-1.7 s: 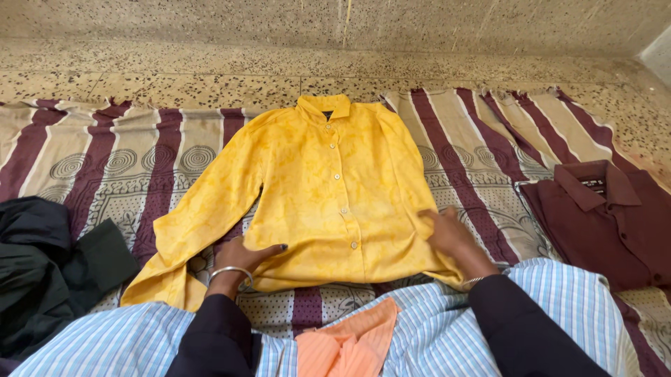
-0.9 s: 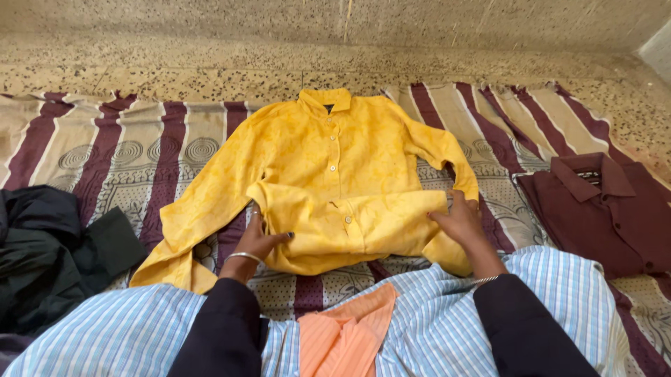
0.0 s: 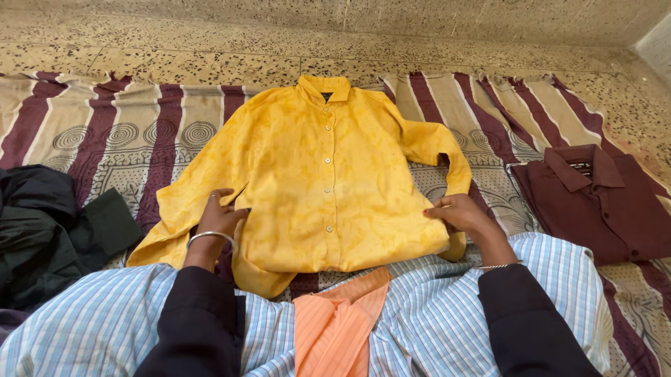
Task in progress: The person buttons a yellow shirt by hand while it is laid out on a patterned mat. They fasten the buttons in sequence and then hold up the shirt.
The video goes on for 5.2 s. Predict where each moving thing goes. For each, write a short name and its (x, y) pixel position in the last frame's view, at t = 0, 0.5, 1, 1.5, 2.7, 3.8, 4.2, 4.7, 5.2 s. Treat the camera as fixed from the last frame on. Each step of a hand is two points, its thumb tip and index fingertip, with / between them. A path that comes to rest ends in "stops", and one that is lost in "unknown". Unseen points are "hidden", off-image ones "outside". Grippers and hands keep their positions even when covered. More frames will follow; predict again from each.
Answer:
yellow button-up shirt: (329, 183) (335, 190) (335, 204) (327, 213) (330, 217) (334, 221) (334, 221) (331, 218) (339, 218)
left hand: (246, 213)/(234, 197) (230, 194)/(234, 200) (241, 203)/(247, 196) (230, 252)/(217, 227) (329, 248)/(290, 195) (331, 251)/(293, 196) (323, 248)/(293, 204) (241, 225)/(239, 208) (244, 251)/(238, 246)
right hand: (425, 211)/(427, 216) (446, 183)/(441, 192) (426, 226)/(435, 222) (401, 224)/(412, 213) (421, 188)/(421, 180) (450, 165)/(477, 150) (401, 210)/(412, 191) (419, 236)/(414, 221) (441, 226)/(435, 215)

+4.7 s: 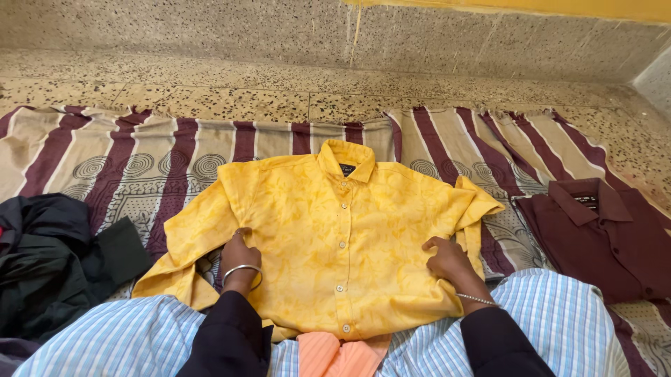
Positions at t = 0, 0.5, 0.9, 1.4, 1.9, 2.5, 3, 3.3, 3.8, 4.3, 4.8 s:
yellow button-up shirt: (341, 243) (350, 244) (355, 236) (358, 242) (357, 247) (360, 259) (362, 258) stops
left hand: (250, 248)/(248, 231) (252, 275)/(246, 269) (333, 268)/(313, 220) (337, 272)/(320, 229) (329, 230)/(320, 223) (346, 202)/(345, 198) stops
right hand: (432, 265)/(427, 249) (455, 256)/(449, 245) (395, 270)/(400, 231) (386, 280)/(392, 235) (380, 230)/(381, 226) (356, 206)/(352, 200) (351, 208)/(354, 204) (352, 206)/(355, 205) stops

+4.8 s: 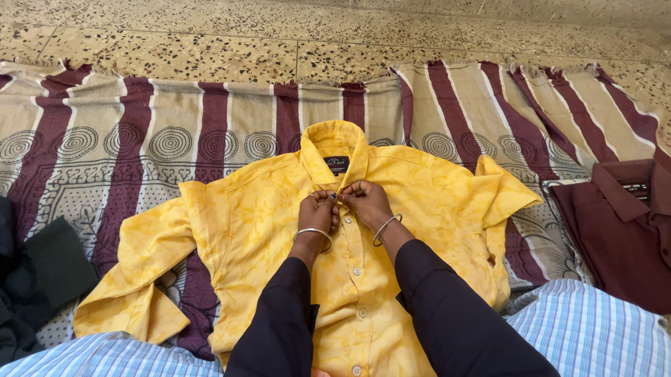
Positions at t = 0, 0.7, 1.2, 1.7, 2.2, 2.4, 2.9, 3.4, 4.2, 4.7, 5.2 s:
yellow button-up shirt: (353, 256) (352, 253) (355, 252) (355, 248) (356, 249) (355, 249) (355, 247) (355, 247) (354, 245) (351, 247) (347, 237)
left hand: (333, 196)/(335, 196) (337, 207)/(334, 208) (347, 222)/(345, 224) (341, 216)/(342, 216) (342, 218)/(342, 219) (341, 218)/(343, 219) (343, 217)/(342, 217) (342, 217)/(343, 219) (340, 215)/(340, 217) (338, 216)/(341, 223) (286, 202)/(289, 201)
right hand: (342, 197)/(344, 195) (349, 194)/(347, 189) (362, 211)/(355, 203) (350, 222)/(351, 217) (351, 219)/(355, 219) (351, 218)/(355, 219) (350, 218)/(355, 218) (350, 217)/(354, 218) (349, 219)/(350, 215) (349, 226)/(350, 223) (400, 207)/(391, 189)

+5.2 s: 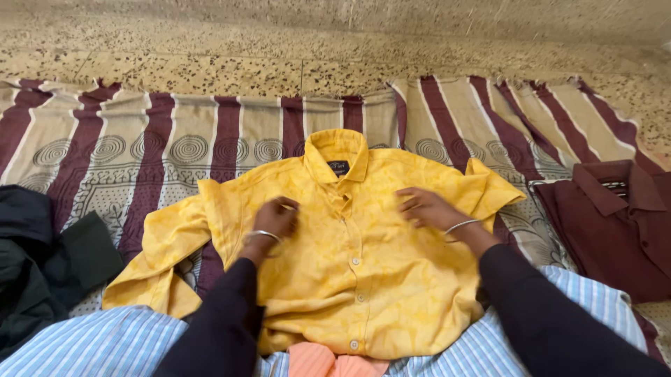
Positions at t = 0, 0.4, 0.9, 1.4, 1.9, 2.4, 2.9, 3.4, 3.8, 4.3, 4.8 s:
yellow button-up shirt: (353, 245) (353, 263) (353, 263) (353, 251) (339, 202) (343, 216) (345, 208) (345, 206) (347, 206) (349, 214) (352, 212)
left hand: (294, 210)/(297, 209) (247, 209)/(215, 190) (255, 214)/(248, 210) (248, 204)/(246, 200) (258, 112)/(218, 80) (336, 241)/(330, 213) (274, 249)/(254, 251) (307, 254)/(291, 229) (288, 281)/(257, 278) (265, 262)/(250, 268) (330, 308)/(309, 245)
right hand: (407, 216)/(398, 198) (440, 199)/(448, 169) (423, 186)/(429, 167) (445, 182)/(444, 184) (443, 101)/(464, 67) (394, 237)/(392, 210) (437, 245)/(454, 245) (436, 227)/(435, 227) (452, 246)/(470, 236) (461, 262)/(469, 243) (402, 270)/(409, 232)

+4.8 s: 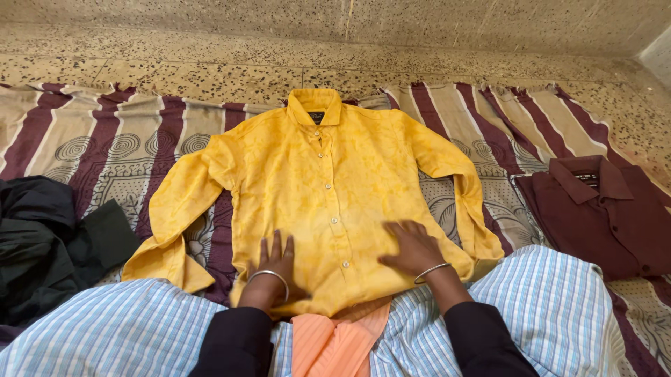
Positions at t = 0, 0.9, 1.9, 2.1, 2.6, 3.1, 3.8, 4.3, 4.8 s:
yellow button-up shirt: (331, 204) (325, 207) (325, 218) (326, 219) (326, 217) (327, 217) (325, 198) (324, 201) (324, 204)
left hand: (308, 300)/(289, 237) (317, 207)/(315, 204) (320, 209)/(319, 207) (321, 208)/(321, 207) (320, 207)/(319, 207) (320, 208)/(320, 207) (326, 217)/(320, 205) (333, 243)/(331, 235) (327, 238)/(323, 227)
right hand: (381, 262)/(389, 225) (331, 224)/(323, 191) (328, 209)/(330, 206) (329, 207)/(332, 205) (328, 206)/(329, 204) (328, 206)/(328, 205) (333, 214)/(326, 195) (339, 234)/(337, 221) (335, 235)/(333, 226)

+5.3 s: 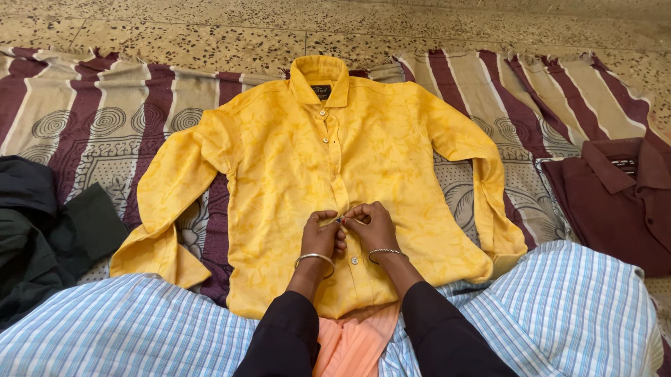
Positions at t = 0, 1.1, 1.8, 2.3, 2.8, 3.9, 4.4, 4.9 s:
left hand: (338, 221)/(334, 216) (339, 220)/(337, 218) (340, 221)/(339, 219) (341, 220)/(339, 219) (341, 221)/(340, 219) (351, 238)/(348, 237) (347, 236)/(347, 232) (348, 235)/(350, 232)
right hand: (344, 221)/(349, 221) (348, 220)/(349, 217) (347, 221)/(348, 219) (347, 219)/(351, 216) (351, 222)/(349, 216) (362, 237)/(357, 232) (357, 237)/(358, 235) (360, 231)/(362, 232)

